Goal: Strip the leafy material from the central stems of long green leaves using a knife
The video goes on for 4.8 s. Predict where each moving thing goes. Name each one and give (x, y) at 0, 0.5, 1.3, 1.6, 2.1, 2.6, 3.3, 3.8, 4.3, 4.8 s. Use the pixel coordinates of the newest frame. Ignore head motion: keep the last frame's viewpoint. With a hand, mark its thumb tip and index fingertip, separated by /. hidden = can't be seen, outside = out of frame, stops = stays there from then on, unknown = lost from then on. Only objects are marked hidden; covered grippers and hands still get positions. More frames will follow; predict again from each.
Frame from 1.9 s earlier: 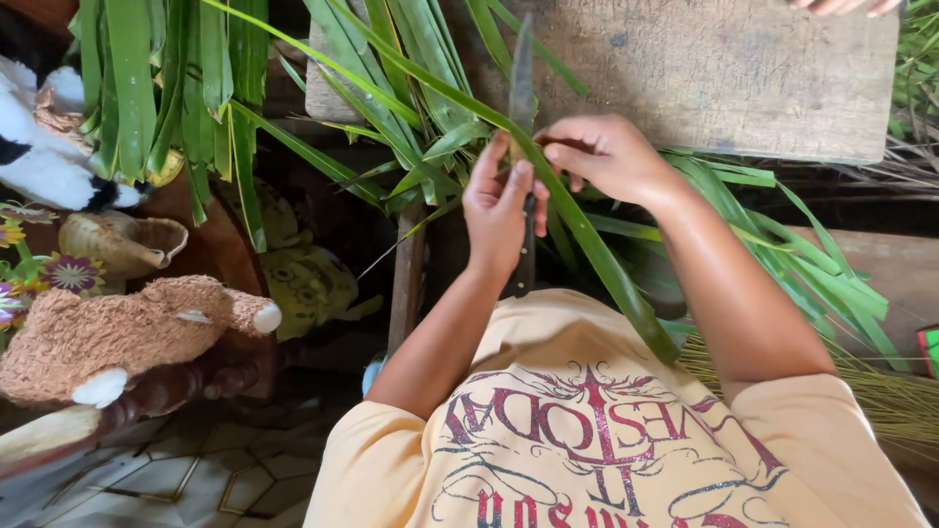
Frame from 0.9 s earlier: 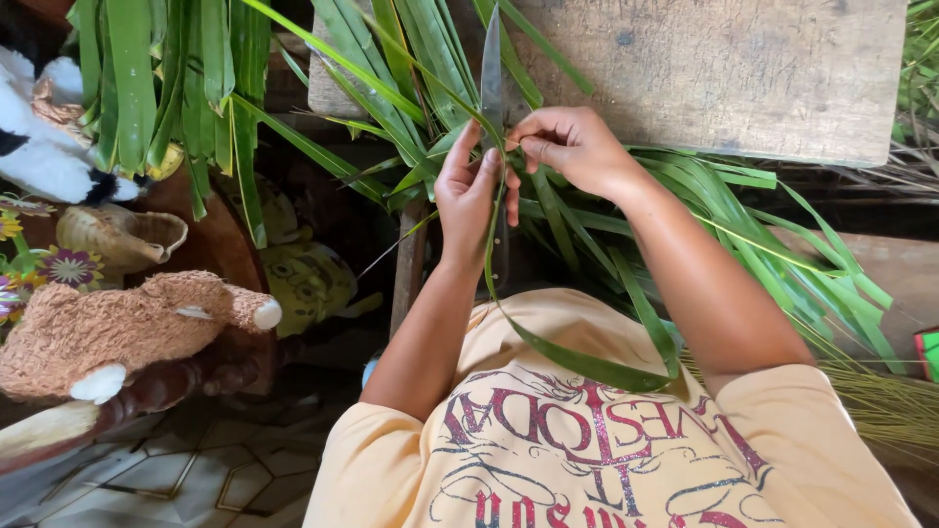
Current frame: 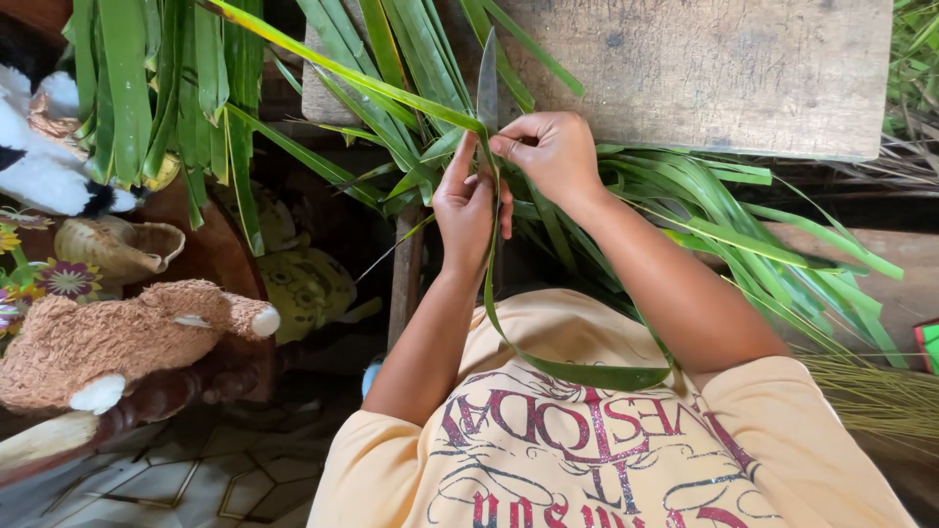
black-handled knife: (489, 150) (487, 153) (416, 108) (375, 110) (464, 164) (441, 131) (495, 153) (521, 158) (501, 148) (520, 151)
long green leaf with central stem: (499, 136) (498, 137) (499, 130) (475, 212) (510, 107) (540, 147) (564, 151) (562, 146) (568, 151) (570, 159)
left hand: (487, 174)/(465, 128) (487, 163)/(466, 124) (437, 140)/(397, 90) (393, 150)/(359, 95) (468, 201)/(433, 161) (445, 151)/(419, 101) (499, 167)/(479, 116) (522, 175)/(509, 127) (503, 160)/(485, 113) (522, 167)/(508, 120)
right hand: (493, 142)/(494, 141) (496, 134)/(498, 139) (489, 130)/(488, 139) (457, 242)/(468, 226) (480, 118)/(501, 116) (522, 171)/(511, 143) (572, 157)/(562, 156) (568, 151)/(556, 148) (578, 159)/(567, 151) (581, 164)/(570, 165)

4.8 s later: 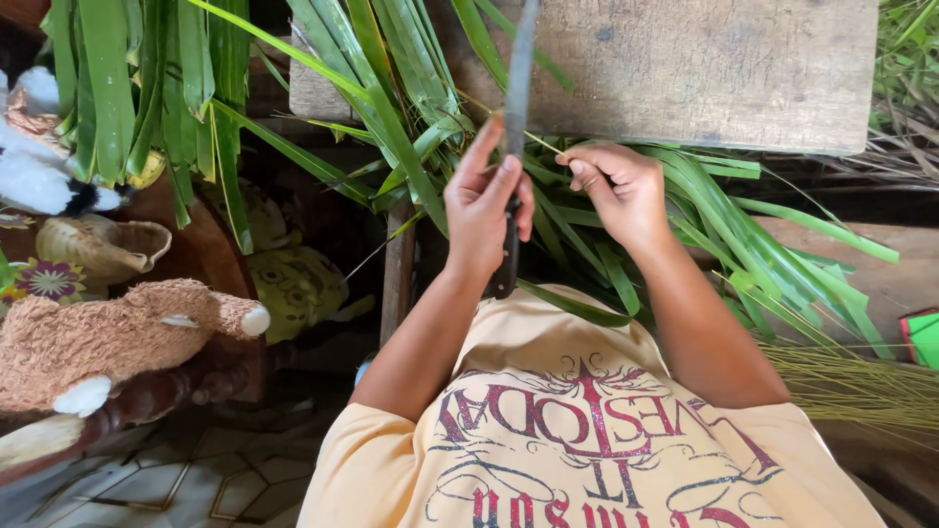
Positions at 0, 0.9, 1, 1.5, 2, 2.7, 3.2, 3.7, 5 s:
black-handled knife: (512, 147) (500, 146) (483, 137) (520, 154) (481, 138) (509, 145) (565, 171) (498, 135) (550, 184)
long green leaf with central stem: (562, 154) (567, 161) (568, 164) (575, 155) (591, 166) (566, 154) (588, 169) (597, 176) (576, 174)
left hand: (514, 162)/(500, 116) (502, 158)/(489, 113) (485, 148)/(467, 103) (516, 163)/(501, 117) (482, 147)/(460, 103) (510, 160)/(493, 114) (557, 189)/(544, 135) (502, 154)/(490, 108) (548, 183)/(542, 147)
right hand: (573, 160)/(562, 161) (575, 167)/(566, 165) (578, 170)/(569, 168) (583, 158)/(570, 150) (601, 169)/(589, 162) (572, 154)/(561, 152) (571, 162)/(567, 158) (596, 178)/(592, 179) (582, 165)/(569, 178)

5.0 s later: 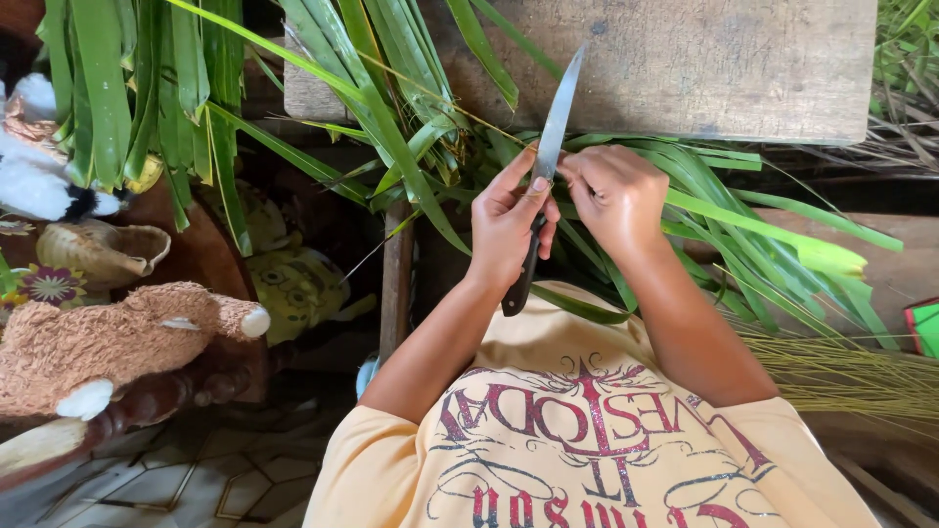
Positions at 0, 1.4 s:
black-handled knife: (543, 179) (587, 177)
left hand: (540, 179)/(534, 142) (568, 211)/(581, 159)

